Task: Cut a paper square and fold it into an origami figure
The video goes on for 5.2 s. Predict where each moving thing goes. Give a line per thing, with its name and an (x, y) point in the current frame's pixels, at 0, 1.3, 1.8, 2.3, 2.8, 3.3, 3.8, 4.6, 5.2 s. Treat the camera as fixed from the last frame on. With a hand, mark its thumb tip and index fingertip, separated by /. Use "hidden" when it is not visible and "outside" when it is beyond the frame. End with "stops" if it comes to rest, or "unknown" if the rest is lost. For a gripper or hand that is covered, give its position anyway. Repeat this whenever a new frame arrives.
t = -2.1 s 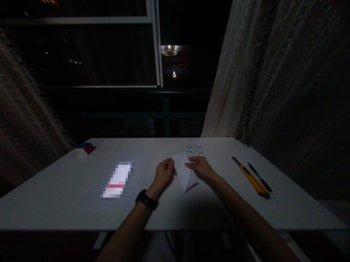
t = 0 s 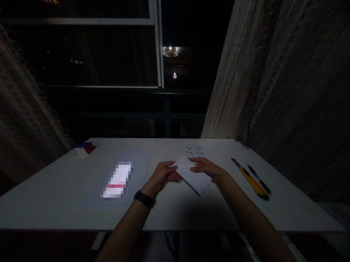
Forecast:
folded white paper: (193, 176) (195, 181) (184, 173) (177, 171) (178, 170) (179, 178) (180, 183) (179, 177) (179, 177)
left hand: (179, 168)/(181, 165) (180, 172)/(181, 168) (174, 159)/(173, 162) (174, 162)/(173, 165) (173, 162)/(171, 162) (180, 167)/(178, 162) (183, 173)/(186, 173) (182, 169)/(181, 166) (180, 168)/(180, 166)
right hand: (193, 171)/(185, 161) (191, 173)/(185, 169) (186, 166)/(181, 162) (182, 169)/(178, 159) (184, 169)/(179, 167) (184, 167)/(182, 154) (184, 172)/(186, 171) (184, 166)/(187, 167) (186, 166)/(189, 166)

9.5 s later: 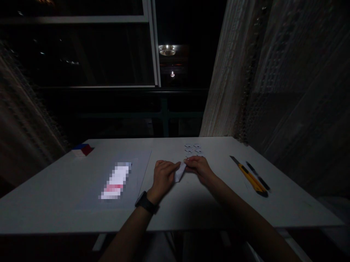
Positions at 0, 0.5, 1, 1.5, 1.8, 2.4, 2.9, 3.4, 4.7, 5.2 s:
folded white paper: (180, 172) (181, 172) (180, 171) (178, 173) (178, 174) (177, 177) (175, 179) (174, 177) (172, 184) (172, 184)
left hand: (176, 169)/(182, 165) (176, 169)/(182, 165) (176, 168)/(182, 164) (176, 166)/(180, 163) (177, 166)/(180, 163) (177, 166)/(178, 162) (178, 166)/(177, 166) (175, 164)/(174, 164) (170, 161)/(171, 161) (168, 160)/(170, 160)
right hand: (185, 162)/(187, 163) (187, 163)/(189, 163) (186, 160)/(186, 161) (183, 161)/(184, 165) (182, 161)/(184, 166) (179, 164)/(182, 170) (179, 166)/(183, 174) (178, 167)/(181, 174) (175, 177)/(179, 181) (176, 176)/(180, 180)

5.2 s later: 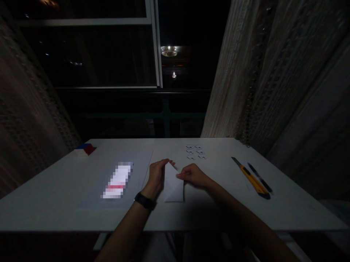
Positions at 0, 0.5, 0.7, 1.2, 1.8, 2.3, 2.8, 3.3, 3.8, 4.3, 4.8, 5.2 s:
folded white paper: (173, 185) (175, 176) (176, 173) (177, 174) (178, 178) (179, 178) (178, 177) (180, 176) (177, 174) (177, 176) (180, 177) (180, 176)
right hand: (177, 177)/(181, 181) (180, 169)/(184, 175) (181, 166)/(185, 172) (181, 169)/(178, 161) (186, 167)/(184, 163) (189, 168)/(185, 160) (188, 165)/(186, 157) (186, 168)/(184, 159) (185, 163)/(188, 159) (182, 164)/(186, 171) (184, 162)/(185, 169) (184, 162)/(186, 169)

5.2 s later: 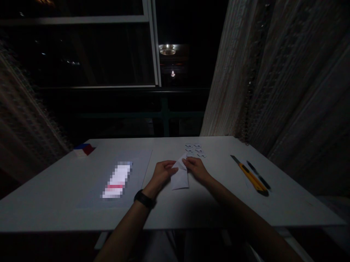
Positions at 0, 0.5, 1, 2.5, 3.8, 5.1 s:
right hand: (183, 160)/(185, 168) (185, 160)/(185, 168) (181, 167)/(179, 164) (181, 165)/(182, 160) (179, 168)/(180, 160) (184, 166)/(182, 162)

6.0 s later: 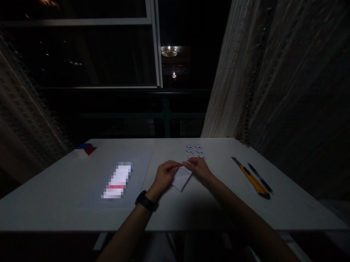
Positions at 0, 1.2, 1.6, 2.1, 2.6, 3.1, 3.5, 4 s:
left hand: (178, 168)/(183, 166) (182, 170)/(180, 173) (180, 168)/(179, 168) (177, 165)/(178, 162) (178, 164)/(183, 165) (179, 165)/(182, 162) (177, 166)/(178, 160) (181, 170)/(182, 165)
right hand: (184, 164)/(185, 166) (183, 167)/(186, 172) (184, 163)/(186, 168) (186, 165)/(183, 156) (185, 163)/(182, 163) (185, 162)/(184, 162) (186, 160)/(183, 162) (185, 171)/(181, 163)

